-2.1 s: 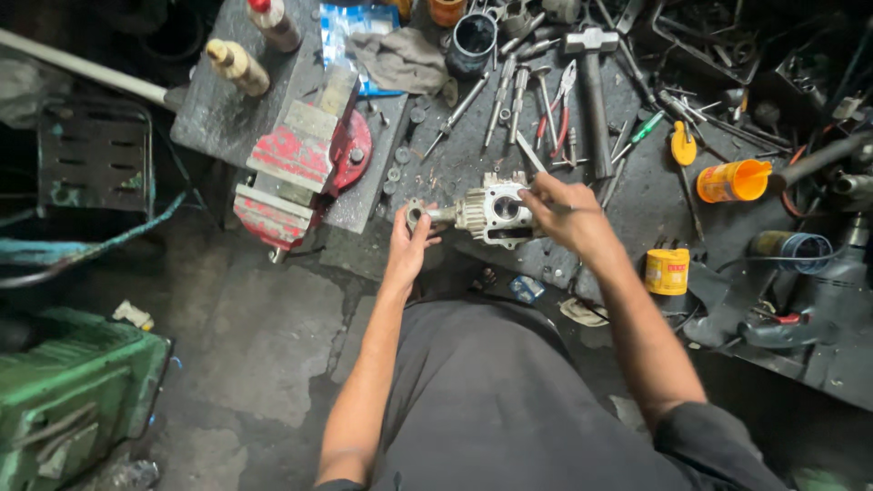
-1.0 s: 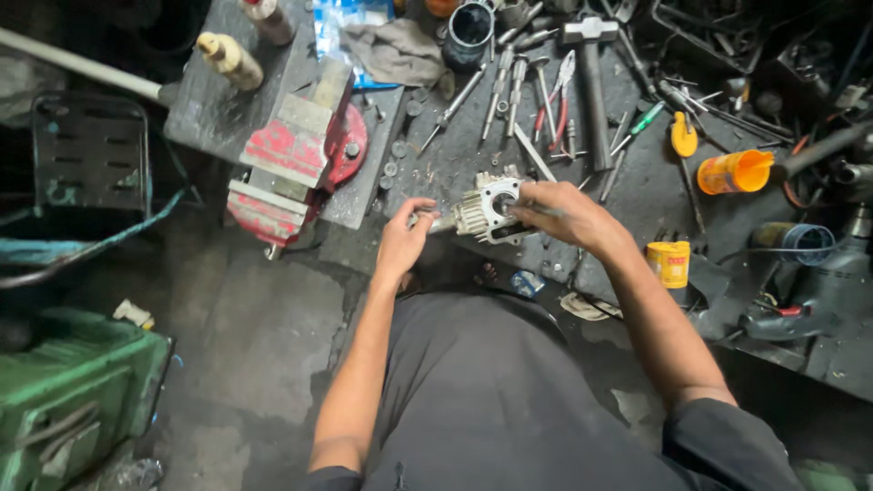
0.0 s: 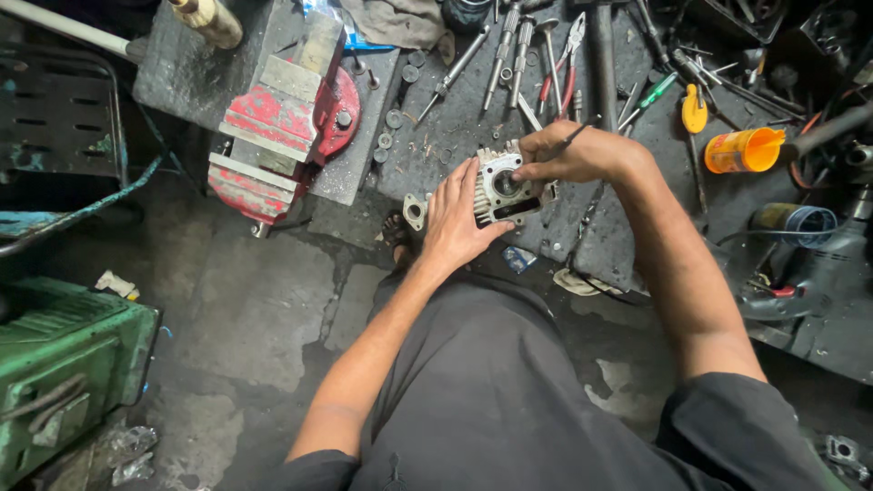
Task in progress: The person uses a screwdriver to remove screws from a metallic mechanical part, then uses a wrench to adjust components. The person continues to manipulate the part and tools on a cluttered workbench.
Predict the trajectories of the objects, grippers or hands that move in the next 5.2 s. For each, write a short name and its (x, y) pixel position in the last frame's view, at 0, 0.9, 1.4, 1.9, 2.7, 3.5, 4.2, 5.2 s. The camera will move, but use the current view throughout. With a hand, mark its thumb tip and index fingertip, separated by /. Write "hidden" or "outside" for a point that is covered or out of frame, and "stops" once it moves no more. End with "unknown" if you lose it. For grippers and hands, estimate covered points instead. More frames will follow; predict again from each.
flat metal file: (562, 143) (553, 186) (582, 119) (572, 185) (551, 174) (565, 179) (581, 178) (592, 234)
left hand: (509, 230)/(470, 158) (500, 226)/(467, 156) (502, 228)/(468, 155) (503, 232)/(467, 159) (501, 229)/(456, 150) (509, 238)/(470, 162) (512, 238)/(472, 164) (477, 230)/(446, 166)
right hand: (516, 180)/(536, 177) (513, 175)/(534, 181) (541, 130)/(552, 146) (534, 171)/(543, 191) (504, 174)/(519, 183) (531, 169)/(544, 184) (543, 166)/(547, 189) (570, 208)/(562, 197)

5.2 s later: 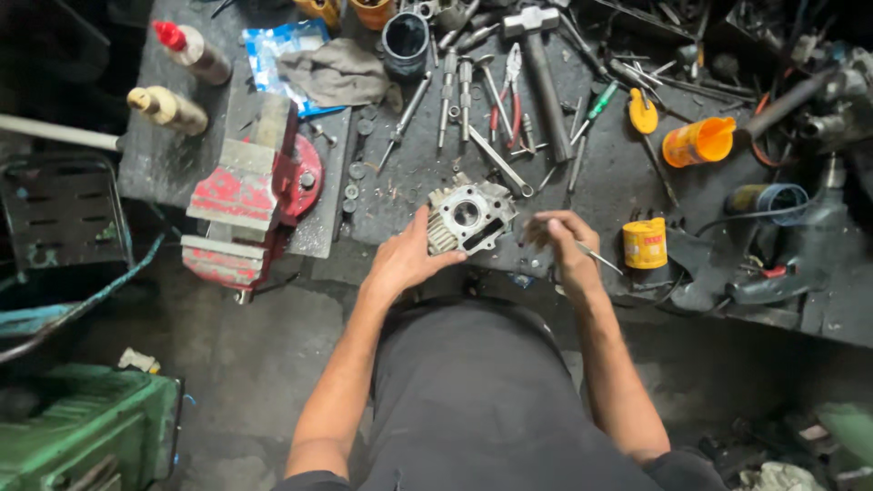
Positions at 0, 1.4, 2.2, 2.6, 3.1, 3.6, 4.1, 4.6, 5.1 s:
finned metal cylinder head: (468, 217) (462, 218) (463, 217) (436, 214) (438, 215) (439, 216) (447, 210) stops
flat metal file: (573, 244) (546, 249) (561, 225) (553, 234) (528, 239) (515, 237) (520, 230) (516, 208) (504, 211)
left hand: (462, 258)/(424, 200) (461, 259)/(416, 221) (436, 277)/(417, 215) (392, 202)/(355, 176) (409, 198)/(404, 181) (409, 197)/(406, 181) (428, 177)/(432, 166) (433, 172)/(437, 156) (430, 169)/(437, 157)
right hand: (547, 222)/(538, 213) (520, 242)/(525, 246) (529, 218)/(538, 223) (535, 231)/(543, 232) (509, 235)/(517, 239) (511, 225)/(522, 229) (510, 221)/(521, 226) (510, 210)/(518, 216) (502, 213)/(511, 220)

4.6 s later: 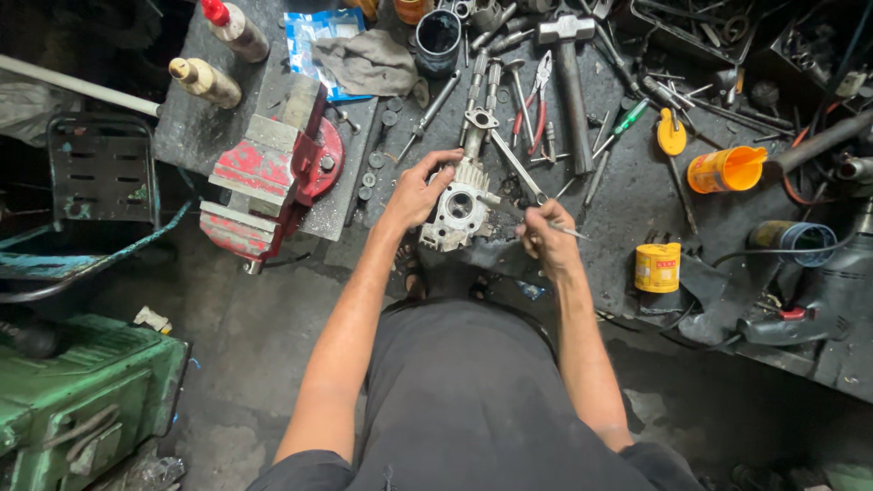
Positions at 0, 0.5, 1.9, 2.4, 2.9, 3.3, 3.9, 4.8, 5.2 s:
finned metal cylinder head: (460, 206) (460, 206) (449, 198) (466, 199) (479, 227) (494, 233) (501, 232) (511, 230) (503, 242)
flat metal file: (529, 215) (517, 217) (603, 130) stops
green-handled screwdriver: (615, 134) (615, 134) (615, 134) (686, 111) (516, 217) (542, 227) (557, 176) (563, 254) hidden
left hand: (453, 171)/(459, 156) (451, 168)/(459, 157) (436, 158)/(446, 153) (445, 158)/(449, 144) (467, 257)/(458, 193) (515, 276)/(445, 208) (510, 276)/(450, 210) (525, 272)/(454, 216) (526, 267)/(459, 202)
right hand: (525, 218)/(533, 225) (518, 220)/(526, 228) (605, 137)/(607, 125) (684, 98)/(718, 86) (553, 181)/(525, 184) (598, 207)/(560, 203) (595, 136)/(565, 161) (600, 299)/(581, 290) (507, 149)/(509, 151)

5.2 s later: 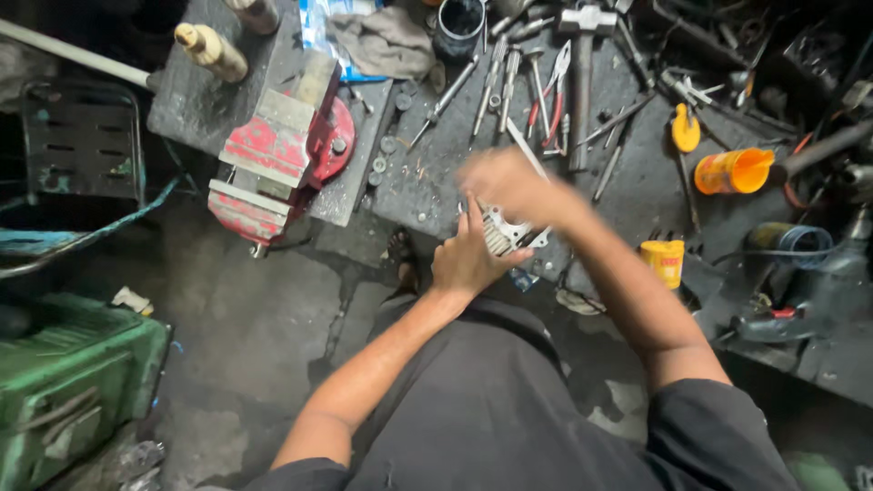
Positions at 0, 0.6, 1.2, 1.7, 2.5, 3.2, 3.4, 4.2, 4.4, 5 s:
finned metal cylinder head: (507, 233) (525, 214) (510, 232) (503, 292) (524, 280) (522, 282) (526, 285) (519, 235) (512, 232) (533, 186)
green-handled screwdriver: hidden hidden (679, 269) (550, 300) (546, 286) (518, 267) (514, 277) (492, 249) (506, 262) (602, 306)
left hand: (530, 259)/(464, 191) (539, 255)/(469, 189) (518, 276)/(456, 209) (505, 343)/(448, 274) (525, 335)/(466, 255) (521, 340)/(464, 264) (520, 343)/(470, 267) (493, 262)/(473, 220) (505, 270)/(468, 216) (550, 219)/(526, 145)
right hand: (514, 139)/(516, 141) (619, 239)/(602, 244) (798, 308)/(735, 282) (622, 383)/(590, 377) (566, 352)/(552, 355) (495, 315)/(488, 328) (457, 326)/(478, 337) (453, 336)/(488, 312) (476, 347)/(505, 329) (625, 305)/(608, 319)

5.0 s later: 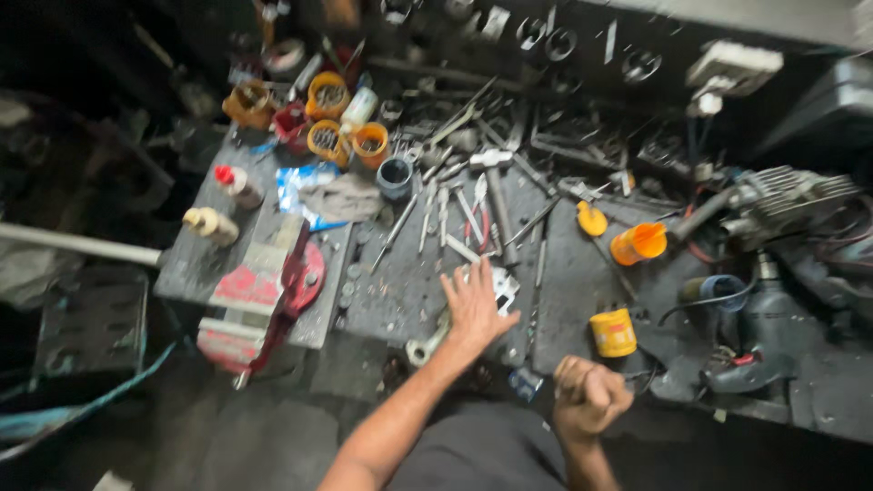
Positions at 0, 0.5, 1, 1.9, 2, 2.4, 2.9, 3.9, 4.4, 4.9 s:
finned metal cylinder head: (495, 289) (487, 289) (494, 304) (456, 330) (465, 328) (485, 332) (481, 332) (483, 306) (478, 300) (483, 294)
green-handled screwdriver: (573, 385) (575, 379) (597, 347) (579, 292) (569, 317) (526, 338) (574, 309) (579, 303) (519, 300) (538, 289)
left hand: (518, 315)/(480, 256) (506, 310)/(465, 247) (493, 357)/(450, 263) (475, 372)/(424, 287) (485, 373)/(430, 285) (510, 373)/(448, 291) (509, 371)/(445, 294) (521, 339)/(450, 280) (513, 327)/(441, 274) (524, 320)/(447, 273)
right hand: (591, 378)/(583, 397) (614, 371)/(597, 395) (667, 349)/(639, 368) (732, 299)/(672, 290) (749, 356)/(679, 323) (689, 403)/(617, 364) (683, 340)/(631, 306) (700, 352)/(634, 314) (636, 326)/(612, 301) (657, 317)/(618, 302)

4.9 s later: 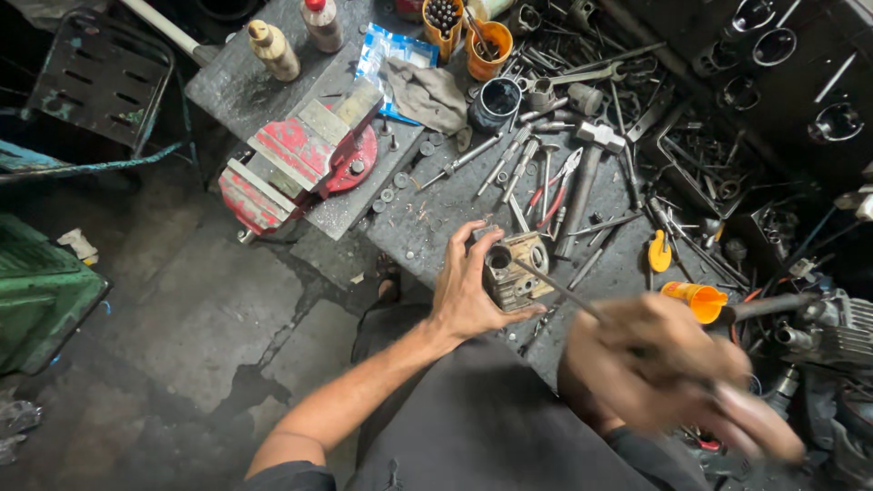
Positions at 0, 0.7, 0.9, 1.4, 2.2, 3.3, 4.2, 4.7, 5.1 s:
finned metal cylinder head: (516, 270) (519, 277) (521, 283) (522, 298) (515, 298) (487, 296) (485, 305) stops
green-handled screwdriver: (600, 316) (615, 326) (594, 297) (620, 336) (586, 313) (569, 329) (554, 341) (598, 338) (584, 328)
left hand: (539, 313)/(494, 231) (535, 327)/(504, 236) (530, 332)/(509, 241) (531, 346)/(518, 257) (521, 341)/(514, 255) (495, 318)/(481, 230) (488, 332)/(486, 245) (481, 334)/(487, 245) (483, 334)/(488, 235)
right hand: (718, 420)/(681, 379) (717, 401)/(676, 355) (715, 352)/(682, 326) (755, 441)/(723, 379) (727, 394)/(648, 365) (705, 440)/(684, 389) outside/(708, 425) (735, 455)/(711, 385) (693, 399)/(668, 363)

